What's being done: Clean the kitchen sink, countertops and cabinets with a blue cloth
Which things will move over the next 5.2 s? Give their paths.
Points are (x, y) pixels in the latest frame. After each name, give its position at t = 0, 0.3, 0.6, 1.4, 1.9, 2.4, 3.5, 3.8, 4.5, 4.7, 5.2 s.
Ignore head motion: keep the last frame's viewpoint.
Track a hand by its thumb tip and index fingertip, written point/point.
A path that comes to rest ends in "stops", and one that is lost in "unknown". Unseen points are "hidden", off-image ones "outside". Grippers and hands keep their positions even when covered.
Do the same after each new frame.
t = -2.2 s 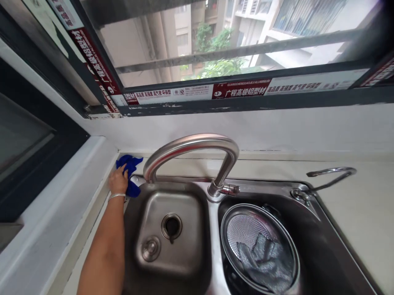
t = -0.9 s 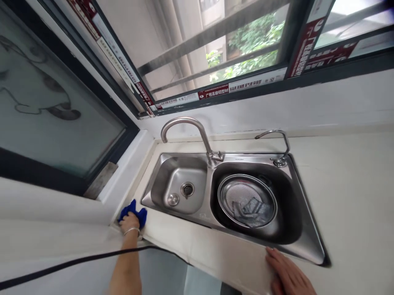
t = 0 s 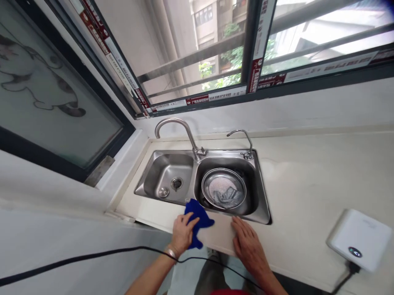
blue cleaning cloth: (196, 221) (233, 227) (210, 226) (185, 201) (197, 172) (193, 180) (254, 230) (274, 212) (272, 208) (269, 194) (262, 156)
left hand: (189, 230)/(198, 218) (228, 231)/(236, 220) (200, 231)/(210, 223) (192, 193)/(196, 190) (199, 167)/(202, 164) (195, 174)/(196, 170) (252, 244)/(266, 251) (268, 220)/(281, 220) (264, 214)/(275, 211) (261, 201)/(270, 197) (260, 159)/(262, 155)
right hand: (238, 237)/(230, 223) (245, 237)/(239, 219) (245, 235)/(239, 219) (249, 238)/(242, 225) (249, 236)/(241, 223) (253, 235)/(246, 219) (308, 269)/(299, 251) (302, 261)/(291, 242) (278, 233)/(269, 225) stops

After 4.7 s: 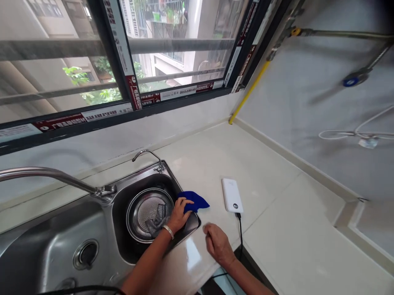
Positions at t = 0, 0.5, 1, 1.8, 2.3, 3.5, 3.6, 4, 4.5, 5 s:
blue cleaning cloth: (191, 202) (172, 168) (195, 204) (178, 175) (171, 167) (152, 169) (153, 170) (165, 177) (174, 169) (172, 153)
left hand: (189, 212)/(193, 204) (173, 172)/(172, 167) (193, 216)/(200, 210) (177, 180)/(178, 175) (170, 178)/(171, 167) (155, 176)/(157, 169) (156, 178)/(158, 172) (170, 182)/(164, 173) (175, 178)/(175, 166) (176, 161)/(173, 153)

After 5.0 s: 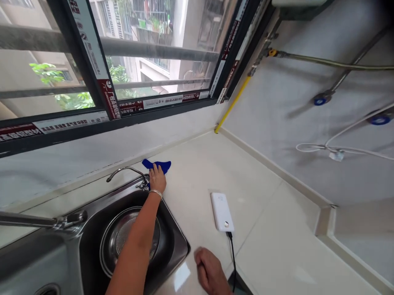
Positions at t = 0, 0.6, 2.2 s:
blue cleaning cloth: (156, 167) (193, 220) outside
left hand: (161, 176)/(158, 167) (190, 239)/(198, 223) outside
right hand: (204, 265)/(199, 270) (204, 267)/(199, 272) (205, 274)/(201, 275)

